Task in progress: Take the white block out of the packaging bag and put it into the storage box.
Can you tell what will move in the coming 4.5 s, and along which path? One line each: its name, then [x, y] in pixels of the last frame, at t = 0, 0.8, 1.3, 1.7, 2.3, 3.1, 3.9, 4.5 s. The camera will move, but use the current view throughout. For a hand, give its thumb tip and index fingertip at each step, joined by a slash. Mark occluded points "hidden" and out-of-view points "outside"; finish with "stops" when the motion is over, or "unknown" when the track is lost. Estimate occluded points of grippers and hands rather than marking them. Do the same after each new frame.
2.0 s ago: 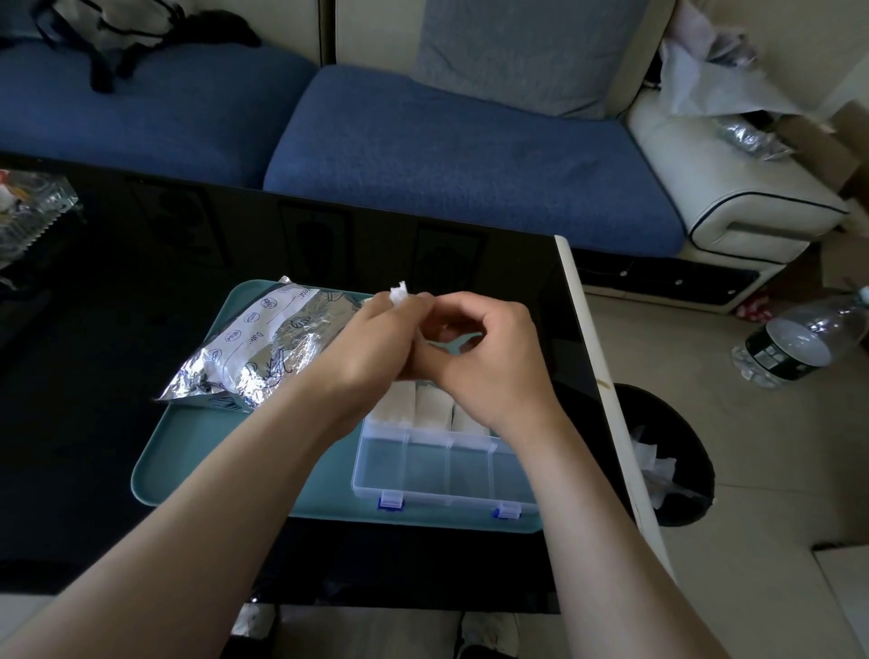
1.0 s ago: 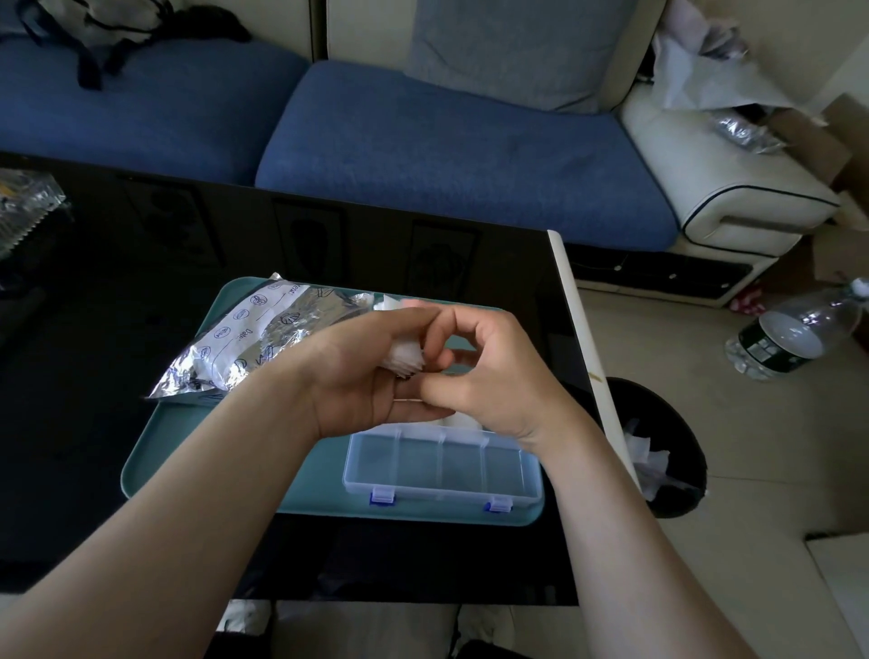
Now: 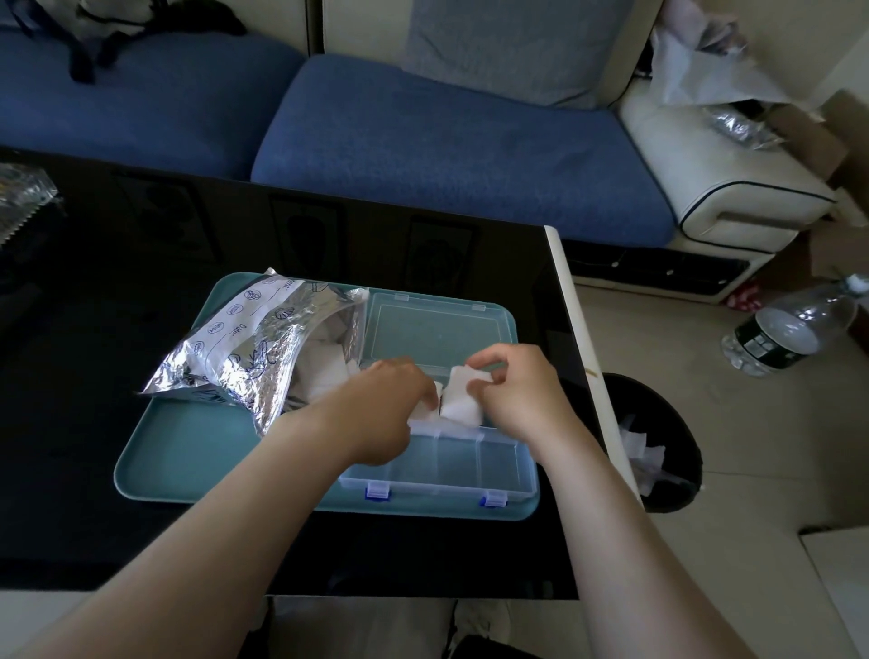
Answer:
silver foil packaging bag: [265, 345] [265, 345] [224, 347] [218, 345] [223, 346] [244, 335] stops
stack of white pads: [463, 394] [449, 411] [455, 405] stops
stack of white pads: hidden hidden hidden hidden [345, 358] [400, 280] [420, 290] [414, 295]
left hand: [403, 414]/[438, 394] [409, 394]/[438, 377] [314, 319]/[305, 299] [285, 318]/[290, 316] [290, 308]/[292, 320] [388, 286]/[397, 285] [404, 315]/[413, 288] [401, 317]/[417, 291]
right hand: [478, 381]/[470, 357] [468, 387]/[458, 389] [359, 371]/[339, 354] [336, 413]/[313, 396] [351, 367]/[321, 348] [429, 291]/[411, 269] [449, 296]/[452, 266] [440, 296]/[436, 270]

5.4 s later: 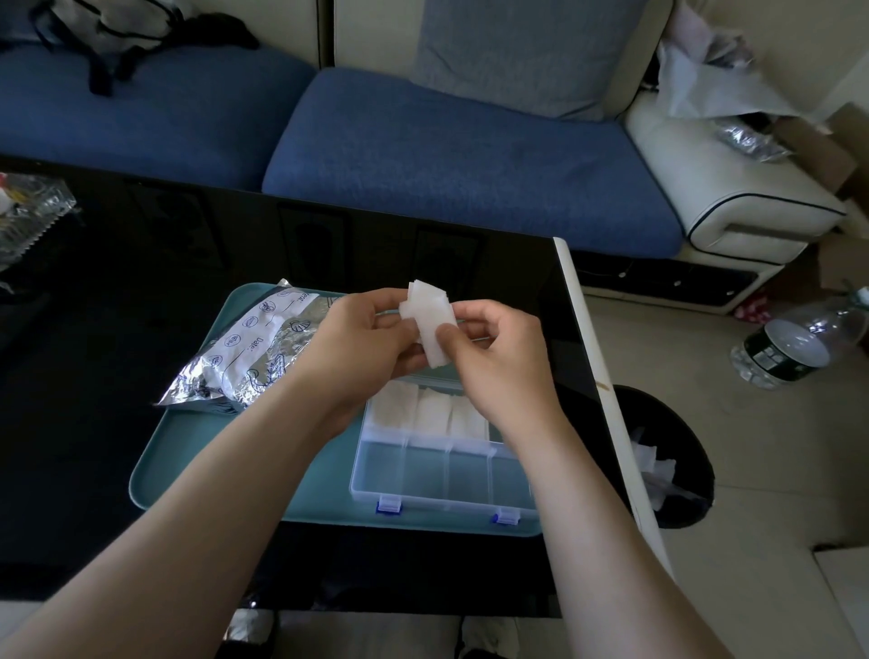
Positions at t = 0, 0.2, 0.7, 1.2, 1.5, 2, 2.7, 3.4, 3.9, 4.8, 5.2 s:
stack of white pads: [430, 319] [441, 317] [430, 320] [422, 313] [429, 324] [422, 346] [417, 335] [414, 330] [441, 364] [515, 412] [511, 428]
left hand: [413, 329]/[433, 304] [407, 332]/[423, 304] [420, 318]/[436, 307] [404, 299]/[421, 303] [398, 314]/[416, 317] [409, 352]/[442, 348] [409, 327]/[447, 331] [410, 306]/[439, 329] [432, 320]/[457, 359] [456, 432]/[488, 412] [462, 432]/[484, 419]
right hand: [445, 324]/[443, 305] [471, 322]/[465, 304] [446, 311]/[453, 291] [462, 313]/[449, 294] [471, 299]/[462, 277] [394, 391]/[412, 297] [406, 363]/[429, 338] [402, 369]/[421, 362] [437, 342]/[457, 318] [529, 396]/[515, 375] [531, 402]/[509, 403]

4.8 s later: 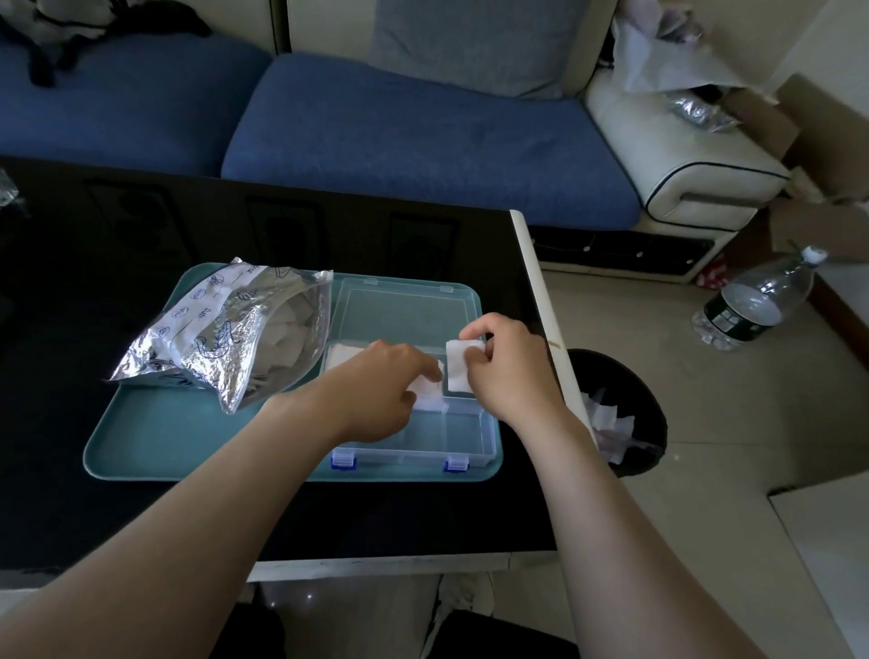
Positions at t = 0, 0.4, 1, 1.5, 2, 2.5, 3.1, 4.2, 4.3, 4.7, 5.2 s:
silver foil packaging bag: [234, 332] [234, 332] [234, 332] [234, 332] [230, 334] [238, 336] [237, 337] [236, 336] [235, 336] [230, 335] [212, 335]
stack of white pads: [463, 365] [461, 383] [458, 385] [454, 383] stops
stack of white pads: hidden hidden hidden hidden hidden hidden [284, 315] [274, 309] [274, 309] [278, 309] [294, 300]
left hand: [407, 388]/[440, 369] [414, 388]/[438, 378] [416, 372]/[436, 379] [317, 298]/[309, 255] [270, 304]/[254, 298] [229, 319]/[236, 299] [226, 316]/[234, 299] [231, 322]/[238, 302] [226, 320]/[234, 298] [214, 301]/[224, 270] [262, 275]/[281, 261]
right hand: [477, 351]/[463, 333] [481, 359]/[461, 361] [466, 377]/[474, 362] [431, 330]/[410, 326] [328, 326]/[302, 306] [266, 332]/[269, 318] [291, 334]/[286, 307] [277, 349]/[260, 361] [280, 340]/[266, 356] [293, 297]/[281, 303] [318, 282]/[305, 300]

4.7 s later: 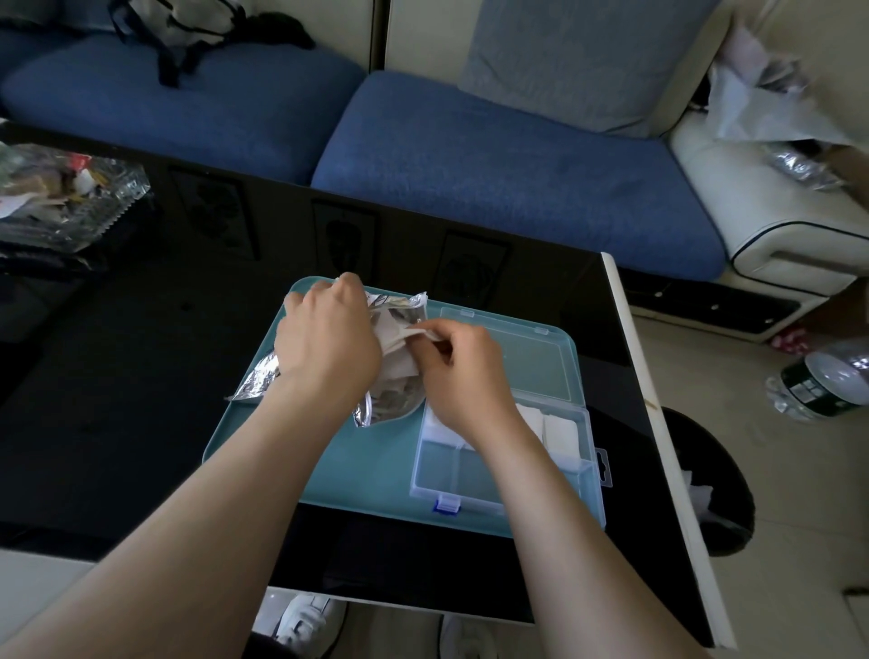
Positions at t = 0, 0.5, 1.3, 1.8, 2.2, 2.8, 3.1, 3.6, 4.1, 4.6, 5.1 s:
stack of white pads: [399, 341] [420, 336] [468, 310] [503, 310] [487, 313] [488, 309] [481, 304] [483, 294] [487, 298] [493, 303] [493, 314]
left hand: [340, 326]/[349, 294] [396, 309]/[418, 297] [475, 299]/[463, 309] [493, 310]/[501, 307] [475, 309]/[485, 305] [476, 306]/[492, 307] [466, 297]/[481, 294] [460, 289]/[467, 288] [484, 283]/[489, 285] [476, 300]/[485, 294] [494, 312]/[506, 320]
right hand: [416, 332]/[402, 335] [443, 320]/[428, 336] [488, 290]/[480, 309] [557, 294]/[536, 286] [569, 322]/[561, 300] [526, 343]/[509, 355] [515, 336]/[500, 348] [525, 315]/[521, 314] [506, 322]/[502, 328] [535, 312]/[526, 297] [492, 352]/[518, 277]

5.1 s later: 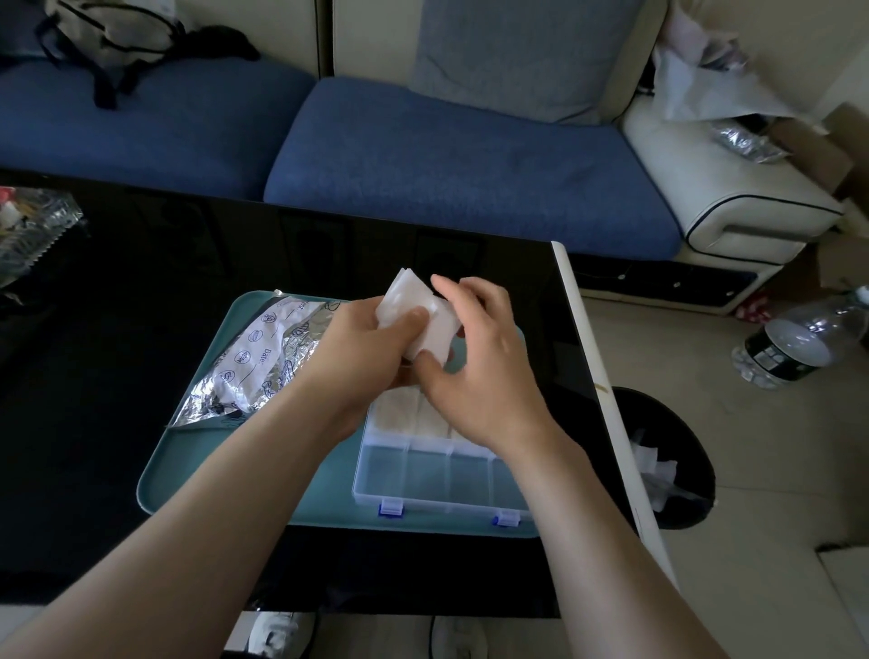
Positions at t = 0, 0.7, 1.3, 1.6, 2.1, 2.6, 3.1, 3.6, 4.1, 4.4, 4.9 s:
stack of white pads: [418, 314] [428, 323] [435, 322] [439, 325] [438, 322] [448, 328] [441, 334] [413, 311] [386, 304] [419, 317] [432, 335]
left hand: [419, 312]/[434, 319] [420, 319]/[438, 334] [415, 324]/[420, 312] [411, 317]/[428, 316] [412, 311]/[427, 313] [412, 310]/[443, 323] [438, 341]/[460, 345] [406, 310]/[433, 321] [381, 305]/[395, 298] [414, 286]/[438, 319] [427, 325]/[449, 333]
right hand: [418, 352]/[439, 276] [427, 370]/[441, 359] [472, 327]/[475, 286] [459, 327]/[466, 298] [453, 326]/[456, 312] [468, 317]/[463, 289] [417, 368]/[444, 289] [434, 342]/[422, 342] [474, 328]/[463, 336] [435, 334]/[424, 350] [415, 372]/[443, 293]

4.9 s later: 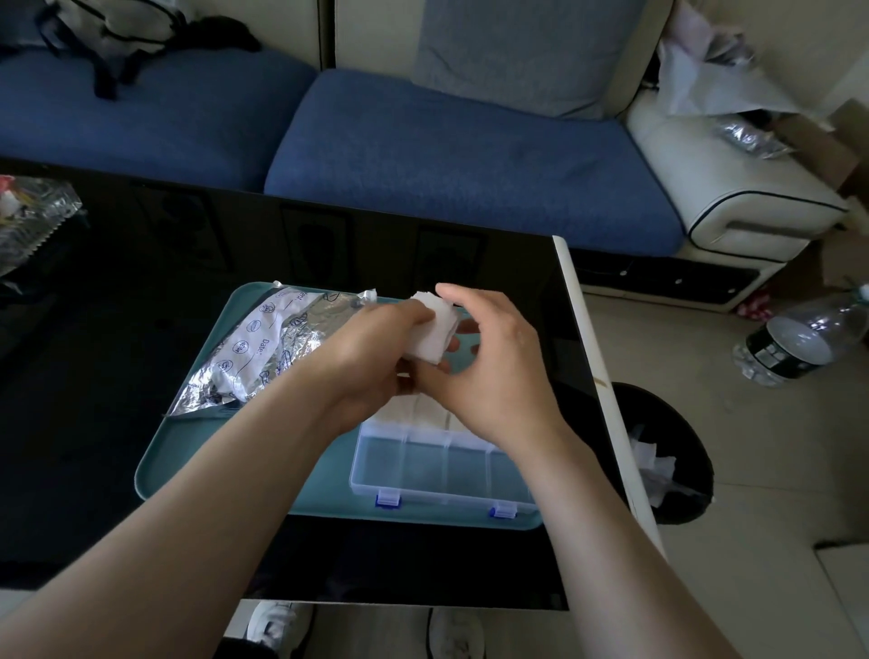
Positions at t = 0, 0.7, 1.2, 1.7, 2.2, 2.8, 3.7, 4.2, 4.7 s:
stack of white pads: [430, 326] [426, 328] [428, 320] [432, 321] [461, 345] [508, 404] [505, 428] [496, 425] [512, 420]
left hand: [426, 316]/[447, 325] [413, 298]/[435, 314] [412, 320]/[442, 316] [434, 311]/[445, 310] [451, 346]/[463, 323] [459, 428]/[476, 414] [458, 428]/[503, 417] [440, 386]/[471, 377] [328, 323]/[320, 312]
right hand: [413, 363]/[442, 284] [411, 353]/[430, 288] [431, 319]/[442, 276] [460, 314]/[455, 295] [473, 335]/[466, 310] [526, 390]/[507, 368] [507, 402]/[504, 391] [507, 393]/[501, 365] [410, 359]/[383, 352]

